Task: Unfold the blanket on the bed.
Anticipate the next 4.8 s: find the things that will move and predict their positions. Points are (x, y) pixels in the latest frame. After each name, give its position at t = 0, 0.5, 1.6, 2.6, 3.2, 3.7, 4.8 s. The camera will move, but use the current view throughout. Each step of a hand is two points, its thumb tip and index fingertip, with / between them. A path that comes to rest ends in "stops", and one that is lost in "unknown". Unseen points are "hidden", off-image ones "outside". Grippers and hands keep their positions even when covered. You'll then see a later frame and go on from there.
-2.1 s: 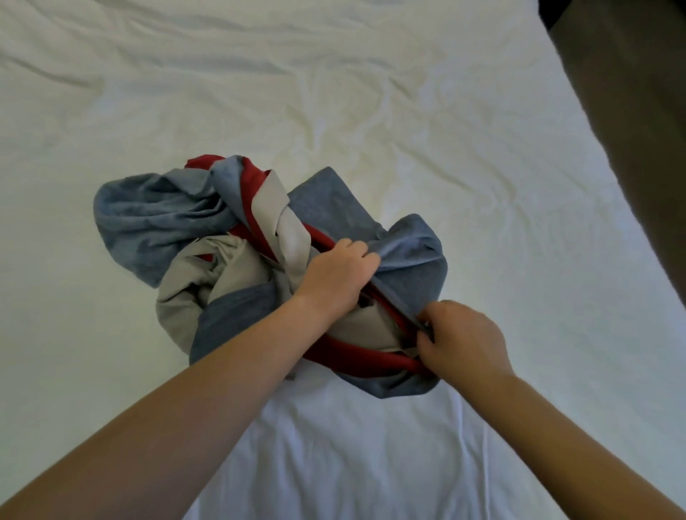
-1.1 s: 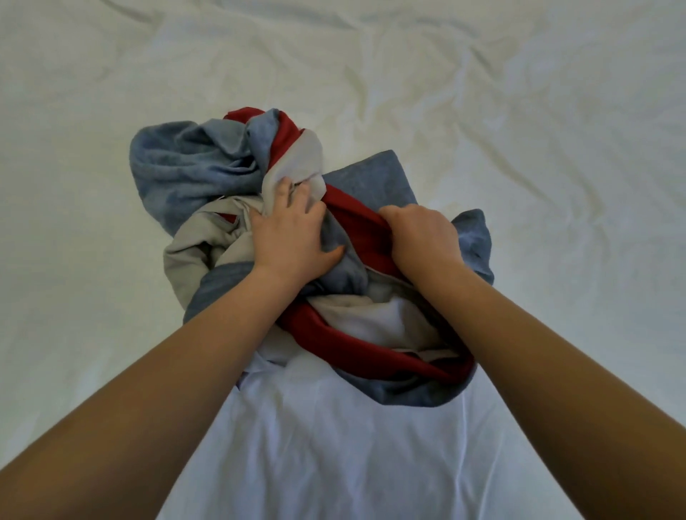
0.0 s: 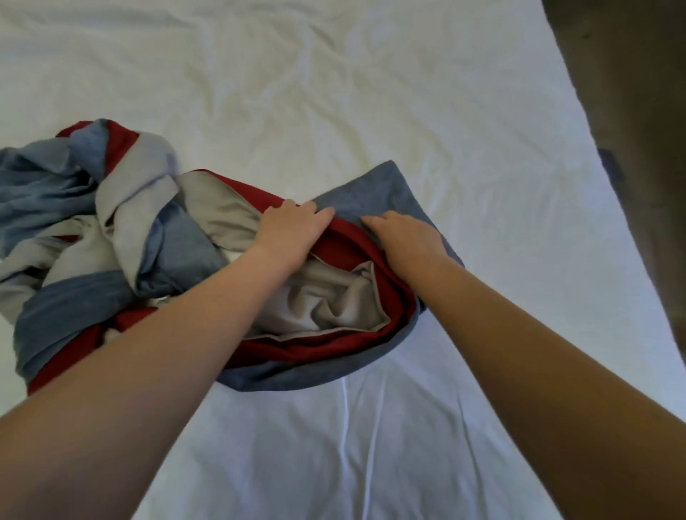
blue, red and grey blanket: (198, 257) (209, 294) (331, 340) (238, 322) (200, 311) (137, 312) (155, 326)
left hand: (310, 221)/(330, 202) (434, 213)/(439, 209) (537, 348)/(524, 289) (371, 347)/(374, 302) (298, 270)/(295, 266) (97, 304)/(78, 263) (61, 222)/(51, 164)
right hand: (374, 239)/(364, 224) (458, 274)/(454, 261) (535, 321)/(522, 272) (436, 321)/(423, 281) (379, 264)/(370, 243) (138, 254)/(153, 203) (134, 241)/(179, 191)

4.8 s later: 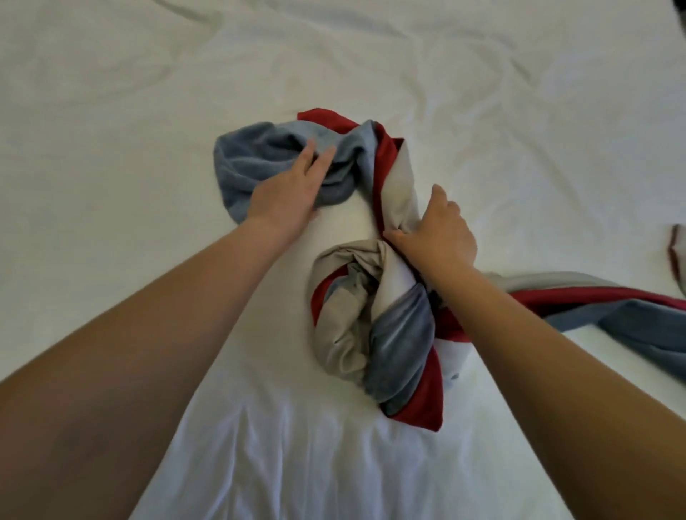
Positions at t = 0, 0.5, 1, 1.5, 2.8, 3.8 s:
blue, red and grey blanket: (391, 311) (394, 301) (378, 290) (398, 259) (197, 354) (331, 343)
left hand: (313, 200)/(327, 147) (259, 215)/(272, 181) (258, 267)/(255, 229) (370, 272)/(378, 273) (142, 329)/(111, 298) outside
right hand: (391, 230)/(435, 191) (436, 219)/(424, 217) (358, 216)/(360, 197) (378, 318)/(385, 280) (247, 346)/(238, 300) (269, 385)/(265, 327)

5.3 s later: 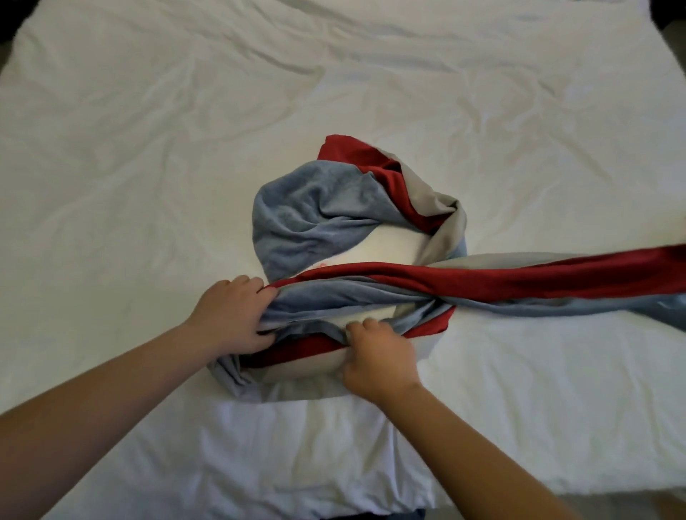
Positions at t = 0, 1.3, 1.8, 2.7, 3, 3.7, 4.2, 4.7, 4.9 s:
blue, red and grey blanket: (375, 292) (532, 320) (518, 307) (537, 313) (487, 313) (400, 268) (248, 254) (242, 250) (253, 229)
left hand: (278, 329)/(275, 297) (511, 342)/(514, 335) (390, 340)/(395, 298) (517, 303)/(506, 284) (401, 235)/(401, 212) (206, 219)/(220, 211) (69, 306)/(83, 281) (178, 247)/(203, 217) (193, 210)/(198, 214)
right hand: (343, 358)/(347, 335) (616, 337)/(598, 294) (481, 327)/(465, 310) (592, 331)/(581, 295) (494, 252)/(497, 226) (406, 221)/(394, 209) (268, 232)/(253, 210) (254, 259)/(260, 262) (279, 211)/(278, 208)

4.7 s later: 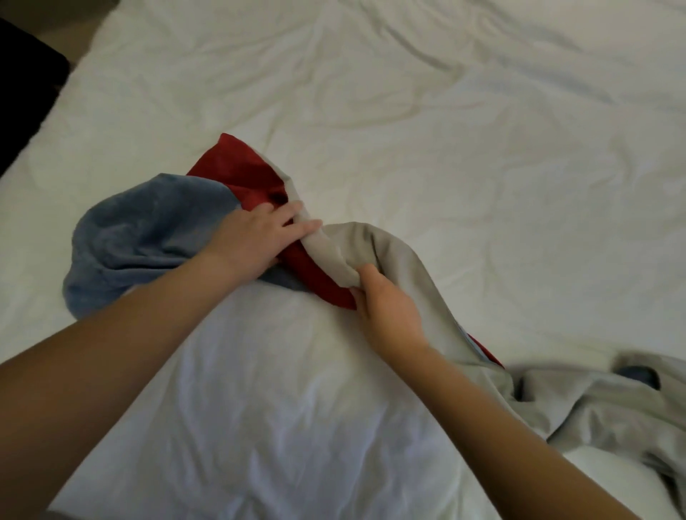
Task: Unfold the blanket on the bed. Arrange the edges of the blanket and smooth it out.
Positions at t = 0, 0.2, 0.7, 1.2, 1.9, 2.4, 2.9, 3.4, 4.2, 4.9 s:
blue, red and grey blanket: (343, 268) (368, 254) (394, 220) (360, 217) (305, 244) (251, 304) (174, 312) (153, 313) (45, 301) (15, 290)
left hand: (275, 246)/(308, 219) (305, 212)/(307, 217) (356, 178)/(364, 161) (246, 291)/(240, 272) (177, 307)/(172, 305) (98, 401)/(86, 391) (71, 277)/(71, 248) (23, 304)/(32, 276) outside outside
right hand: (356, 285)/(362, 290) (408, 244)/(406, 240) (461, 166)/(458, 168) (322, 283)/(308, 268) (255, 324)/(250, 313) (123, 430)/(142, 417) (164, 221)/(151, 204) (123, 247)/(114, 240) (61, 205)/(51, 168) (26, 151)/(27, 146)

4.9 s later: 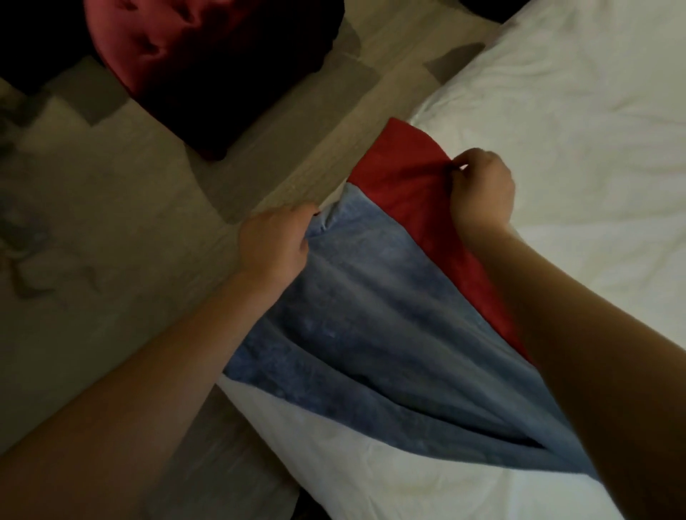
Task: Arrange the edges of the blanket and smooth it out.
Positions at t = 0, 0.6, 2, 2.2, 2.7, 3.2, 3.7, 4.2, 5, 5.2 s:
blue, red and grey blanket: (407, 311) (455, 341) (428, 285) (402, 286) (403, 289) (398, 283) (378, 276) (349, 276) (404, 302) (398, 309)
left hand: (306, 233)/(312, 208) (387, 257)/(403, 231) (346, 155)/(354, 144) (306, 197)/(300, 215) (286, 267)/(280, 261) (259, 289)/(249, 296) (215, 271)/(219, 281) (181, 249)/(185, 252) (381, 165)/(395, 153) (385, 151)/(407, 146)
right hand: (468, 171)/(457, 160) (535, 273)/(543, 240) (495, 155)/(482, 135) (380, 138)/(363, 129) (346, 181)/(345, 179) (355, 181)/(349, 177) (330, 153)/(331, 153) (302, 127)/(290, 112) (475, 200)/(486, 201) (495, 215)/(506, 223)

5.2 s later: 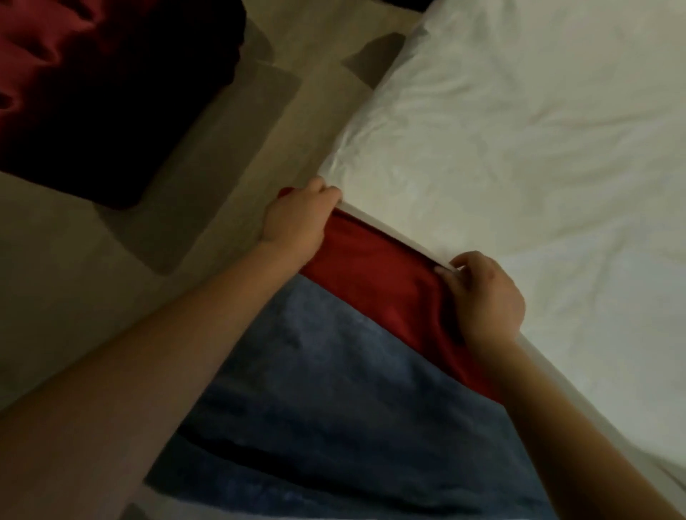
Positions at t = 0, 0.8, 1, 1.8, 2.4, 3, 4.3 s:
blue, red and grey blanket: (359, 391) (386, 355) (402, 359) (473, 373) (449, 378) (442, 422) (530, 499)
left hand: (311, 209)/(334, 196) (377, 176)/(383, 170) (395, 181)/(393, 178) (444, 227)/(422, 205) (328, 387)/(305, 363) (259, 483)/(270, 483) outside
right hand: (442, 263)/(454, 267) (473, 225)/(484, 232) (522, 260)/(526, 279) (500, 265)/(512, 246) (386, 427)/(408, 404) outside/(439, 506) outside

